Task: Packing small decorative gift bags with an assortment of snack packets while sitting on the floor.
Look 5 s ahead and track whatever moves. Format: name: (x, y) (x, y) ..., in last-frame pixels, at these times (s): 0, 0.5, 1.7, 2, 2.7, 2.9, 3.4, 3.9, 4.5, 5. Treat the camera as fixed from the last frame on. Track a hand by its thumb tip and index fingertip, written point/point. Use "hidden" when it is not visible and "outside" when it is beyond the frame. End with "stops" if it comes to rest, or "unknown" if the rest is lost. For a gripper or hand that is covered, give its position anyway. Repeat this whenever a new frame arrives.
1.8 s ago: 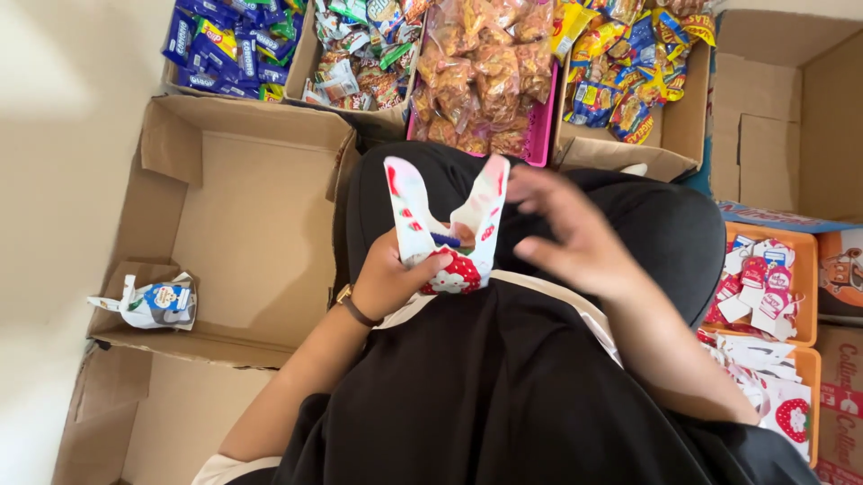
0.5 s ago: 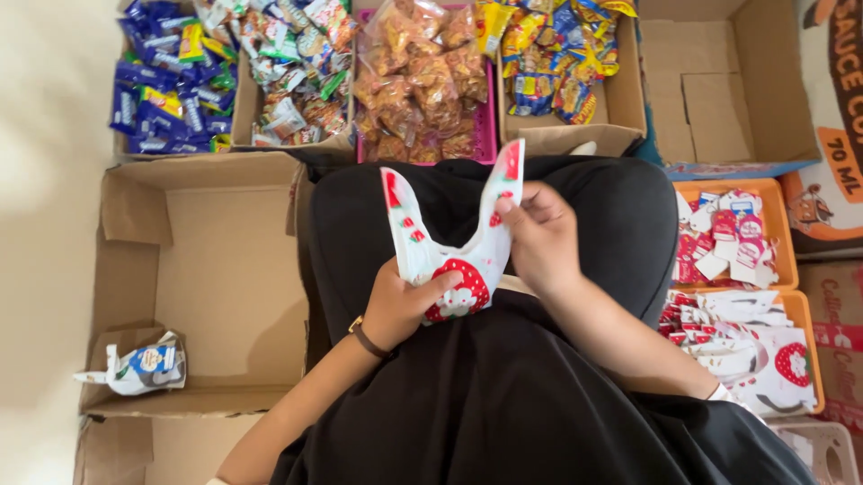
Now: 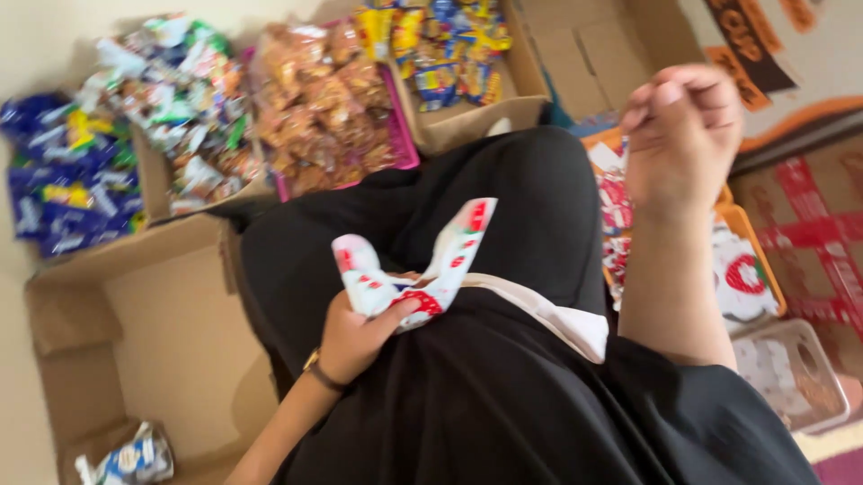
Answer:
pink gift tag: hidden hidden (613, 190) (604, 213) (617, 142) (574, 172) (488, 242) (464, 264) (450, 290) (446, 296)
left hand: (414, 302)/(416, 283) (444, 262)/(440, 246) (471, 239)/(463, 224) (464, 243)/(457, 227) (453, 252)/(435, 240) (440, 266)/(424, 251) (395, 296)/(383, 270) (385, 307)/(369, 280) (399, 318)/(384, 290) (396, 319)/(388, 295)
right hand: (659, 91)/(668, 90) (715, 163)/(701, 153) (620, 213)/(625, 213) (620, 203)/(608, 196) (626, 144)/(629, 124) (615, 148)/(614, 120) (529, 225)/(495, 201) (491, 252)/(481, 242) (466, 279)/(446, 242) (439, 306)/(444, 282)

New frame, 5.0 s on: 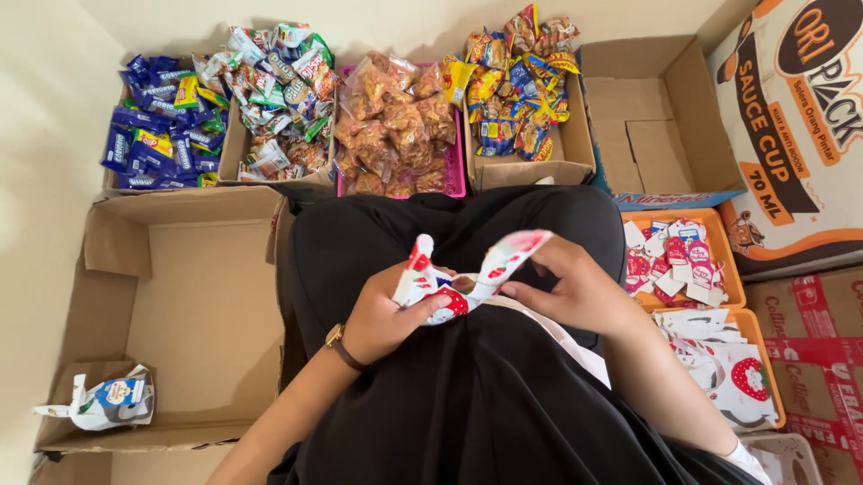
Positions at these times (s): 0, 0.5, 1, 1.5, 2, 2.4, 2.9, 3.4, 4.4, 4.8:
pink gift tag: (496, 289) (491, 294) (486, 298) (494, 300) (492, 321) (489, 314) (478, 317) (483, 303) hidden hidden
left hand: (452, 295)/(447, 275) (443, 284)/(431, 264) (449, 290)/(438, 271) (456, 297)/(445, 280) (455, 294)/(442, 278) (440, 285)/(433, 258) (398, 258)/(410, 265) (397, 265)/(402, 269) (438, 287)/(459, 258) (437, 287)/(428, 236)
right hand: (495, 289)/(505, 270) (480, 312)/(501, 295) (493, 278)/(488, 253) (490, 282)/(484, 248) (475, 287)/(482, 221) (472, 275)/(471, 230) (462, 278)/(461, 231) (471, 255)/(467, 227) (458, 286)/(454, 267) (460, 279)/(457, 287)

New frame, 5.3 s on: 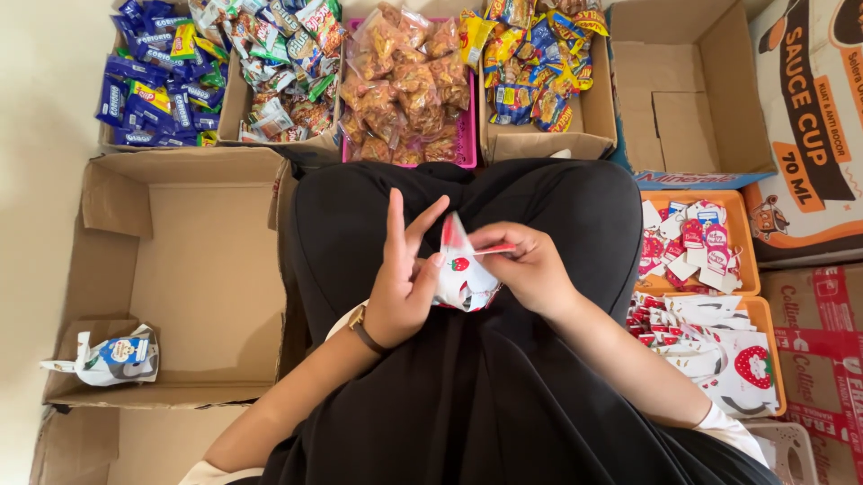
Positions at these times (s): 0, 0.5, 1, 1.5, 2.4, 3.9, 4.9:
pink gift tag: hidden hidden hidden hidden (474, 302) (478, 259) (438, 280)
left hand: (435, 259)/(394, 195) (433, 249)/(395, 175) (436, 254)/(422, 185) (441, 253)/(470, 235) (417, 220)/(416, 196) (429, 223)/(444, 223) (416, 242)/(423, 231)
right hand: (476, 258)/(468, 236) (472, 272)/(461, 287) (483, 263)/(464, 275) (481, 273)/(469, 281) (463, 282)/(453, 290) (473, 252)/(466, 221) (435, 288)/(428, 241)

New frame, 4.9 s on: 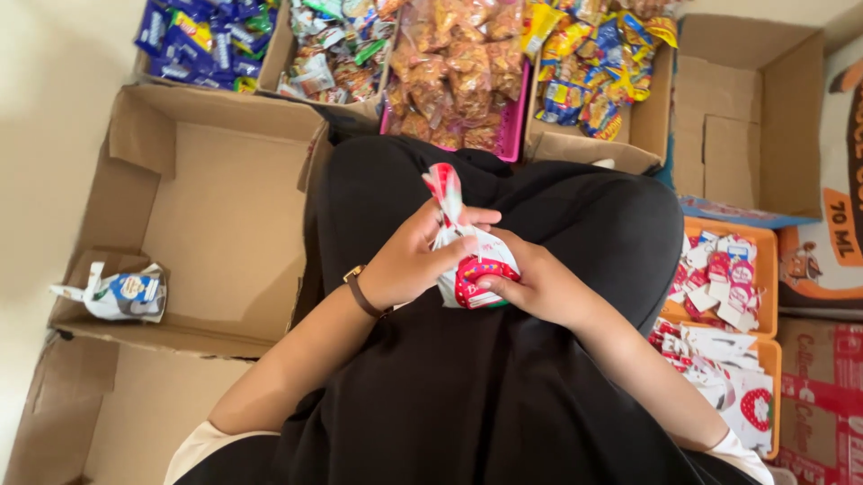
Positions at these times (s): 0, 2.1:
pink gift tag: (483, 276) (165, 294)
left hand: (472, 235)/(477, 223) (144, 296)/(117, 281)

